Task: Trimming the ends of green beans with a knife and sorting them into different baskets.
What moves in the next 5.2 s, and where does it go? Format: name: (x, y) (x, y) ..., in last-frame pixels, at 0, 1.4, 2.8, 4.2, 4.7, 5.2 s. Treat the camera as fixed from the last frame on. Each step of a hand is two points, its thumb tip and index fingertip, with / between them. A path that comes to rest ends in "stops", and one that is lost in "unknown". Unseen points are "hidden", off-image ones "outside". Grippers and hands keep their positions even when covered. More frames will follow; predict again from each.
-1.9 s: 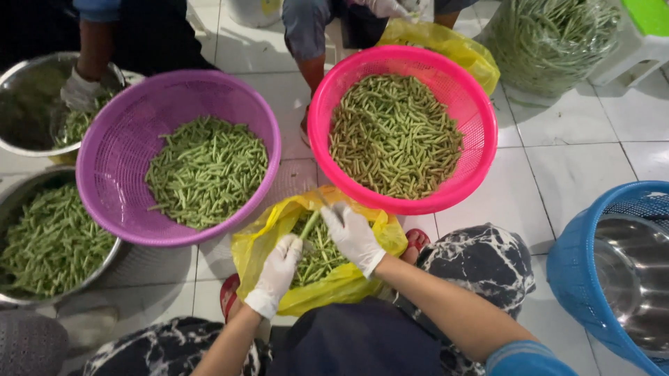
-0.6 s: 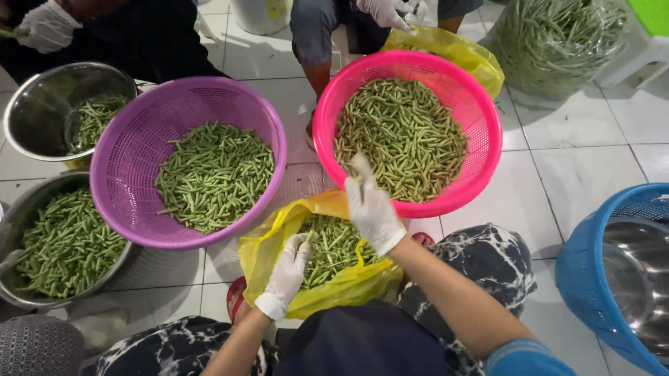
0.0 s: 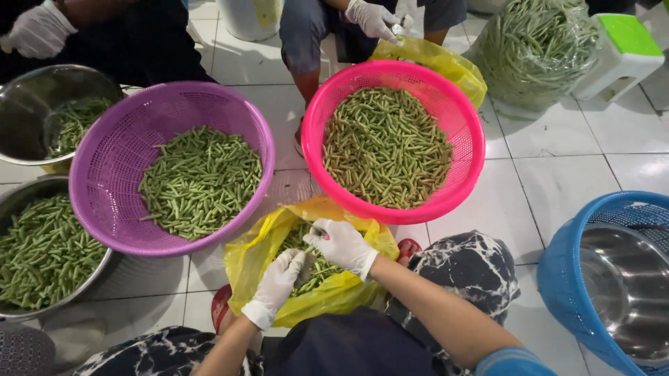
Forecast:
knife with pink handle: (317, 231) hidden (359, 169) (357, 206) (363, 208) (356, 212)
left hand: (302, 255)/(312, 262) (299, 261)/(305, 258) (280, 299)/(294, 291) (310, 284)/(305, 255) (317, 291)/(320, 285) (319, 295)/(331, 285)
right hand: (305, 238)/(313, 242) (300, 250)/(306, 254) (346, 193)/(347, 174) (361, 217)/(372, 189) (367, 219)/(378, 190) (363, 223)/(373, 196)

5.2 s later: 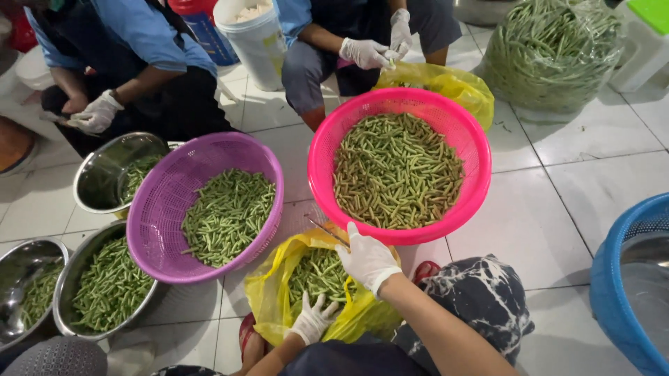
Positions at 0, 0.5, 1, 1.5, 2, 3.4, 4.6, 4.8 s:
knife with pink handle: (334, 236) (336, 234) hidden hidden hidden (291, 257) (335, 241) (324, 243)
yellow plastic bag of beans: (319, 287) (320, 287) (314, 294) (314, 280) (303, 281) (306, 289) (312, 287) (305, 285)
left hand: (328, 321)/(342, 310) (319, 314)/(333, 307) (316, 307)/(324, 300) (303, 283)/(312, 281) (289, 287)/(301, 248) (270, 301)/(263, 285) (265, 320)/(263, 307) (276, 312)/(272, 290)
right hand: (339, 246)/(353, 219) (341, 247)/(357, 222) (337, 252)/(352, 232) (349, 241)/(366, 227) (348, 259)/(363, 239) (285, 274)/(296, 268) (324, 256)/(329, 245) (315, 264)/(320, 255)

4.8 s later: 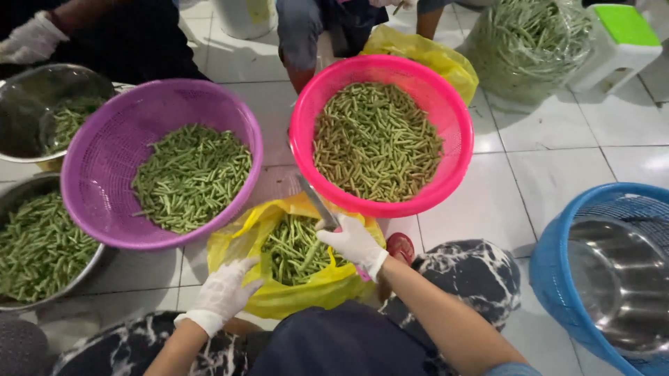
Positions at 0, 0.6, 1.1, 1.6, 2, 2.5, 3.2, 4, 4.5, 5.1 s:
knife with pink handle: (326, 215) (318, 188) (291, 217) (301, 223) (294, 232) (300, 235) (355, 196) (314, 188) (292, 208) (325, 159)
small handful of green beans: hidden (305, 220) (290, 234) (297, 242) (279, 236) (250, 234) (190, 215) (286, 233) (292, 223) (285, 228)
left hand: (261, 283)/(256, 260) (303, 230)/(304, 222) (294, 242)/(296, 233) (293, 249)/(297, 243) (282, 235)/(285, 236) (219, 222)/(226, 220) (200, 217)/(197, 216) (288, 246)/(279, 224) (292, 239)/(295, 235) (283, 237)/(286, 220)
right hand: (317, 236)/(319, 227) (311, 198)/(309, 205) (300, 224)/(294, 218) (307, 221)/(307, 241) (298, 212)/(305, 254) (301, 213)/(297, 245) (354, 191)/(351, 209) (300, 213)/(302, 203) (295, 214)/(288, 202) (324, 181)/(329, 168)

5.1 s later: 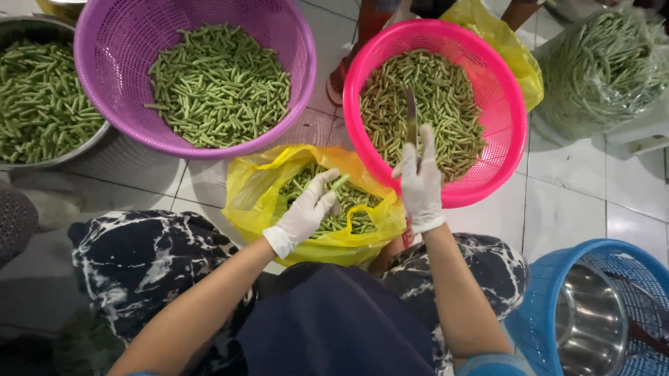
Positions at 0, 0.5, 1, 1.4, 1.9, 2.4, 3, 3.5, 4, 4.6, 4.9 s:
knife with pink handle: (412, 127) (376, 147) (343, 166) (342, 170) (385, 160) (362, 160) (338, 160) (456, 114) (414, 137) (365, 159) (347, 167)
small handful of green beans: (339, 184) (346, 182) (342, 193) (340, 191) (344, 197) (338, 179) (342, 183) hidden hidden hidden hidden
left hand: (335, 192)/(340, 175) (334, 197)/(340, 202) (341, 198)/(344, 197) (333, 192)/(341, 194) (336, 197)/(334, 174) (330, 189)/(334, 197) (342, 186)/(347, 186) (329, 210)/(326, 196) (312, 184)/(304, 189) (339, 191)/(334, 183) (340, 193)/(334, 188)
right hand: (404, 151)/(410, 139) (367, 178)/(368, 152) (350, 183)/(353, 181) (354, 181)/(349, 197) (360, 169)/(375, 150) (359, 181)/(359, 151) (352, 177)/(350, 171) (454, 136)/(484, 111) (417, 158)/(422, 140) (354, 162)/(348, 153) (359, 179)/(347, 165)

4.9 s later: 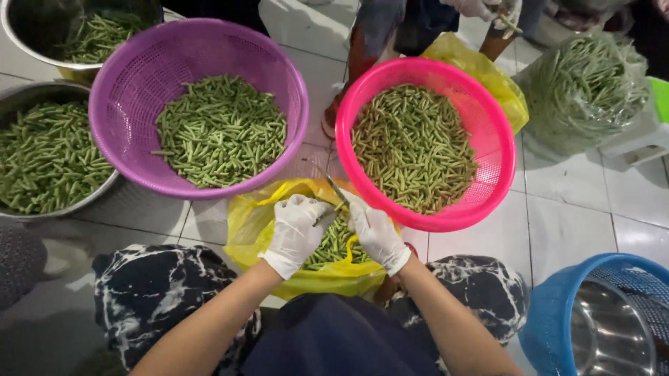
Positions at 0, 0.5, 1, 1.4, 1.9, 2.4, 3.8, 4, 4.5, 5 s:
knife with pink handle: (341, 195) (353, 207) (367, 192) (375, 180) (385, 164) hidden (346, 210) (351, 204) (359, 190) (346, 186)
green bean: (333, 211) (308, 205) (344, 223) (335, 214) (341, 212) (342, 201) hidden hidden hidden hidden
green bean: hidden hidden hidden hidden hidden hidden hidden hidden (328, 217) (328, 202)
left hand: (336, 220)/(330, 216) (323, 199)/(320, 199) (348, 220)/(341, 226) (337, 214)/(337, 221) (337, 214)/(336, 197) (332, 213)/(339, 221) (313, 240)/(314, 238) (315, 235)/(317, 225) (338, 224)/(336, 212) (332, 208)/(329, 202)
right hand: (353, 207)/(341, 193) (357, 197)/(347, 218) (352, 204)/(355, 203) (351, 216)/(342, 190) (374, 179)/(385, 164) (354, 199)/(357, 170) (341, 221)/(349, 216) (341, 215)/(344, 222) (342, 209)/(347, 196) (356, 194)/(341, 197)

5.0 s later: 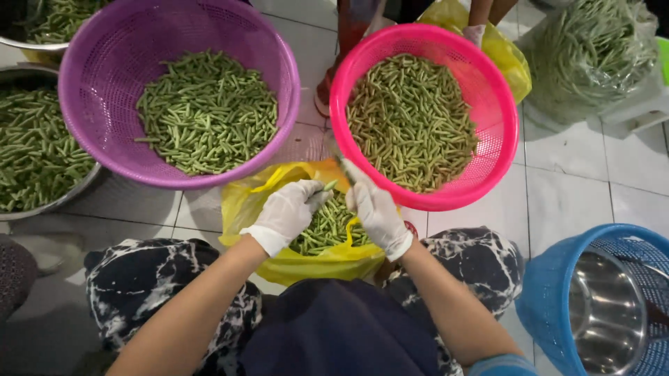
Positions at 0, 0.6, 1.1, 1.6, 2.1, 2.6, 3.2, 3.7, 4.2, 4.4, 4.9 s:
knife with pink handle: (345, 171) (338, 177) (351, 192) (362, 179) (372, 166) (357, 171) (339, 176) (389, 151) (412, 127) (394, 136) (343, 177)
green bean: (326, 188) (336, 195) (335, 197) (256, 144) (341, 194) (331, 185) (332, 197) hidden hidden hidden hidden
left hand: (330, 194)/(326, 188) (333, 201)/(333, 193) (335, 202)/(338, 196) (251, 144)/(261, 132) (343, 184)/(348, 190) (333, 190)/(336, 200) (336, 197)/(336, 203) (339, 208)/(332, 217) (305, 207)/(298, 207) (308, 204)/(302, 203) (319, 207)/(314, 200)
right hand: (356, 180)/(339, 183) (349, 191)/(342, 184) (360, 185)/(349, 207) (361, 206)/(367, 208) (355, 183)/(357, 175) (344, 194)/(335, 171) (350, 189)/(345, 196) (390, 160)/(369, 159) (421, 142)/(427, 120) (396, 155)/(394, 146) (340, 189)/(334, 180)

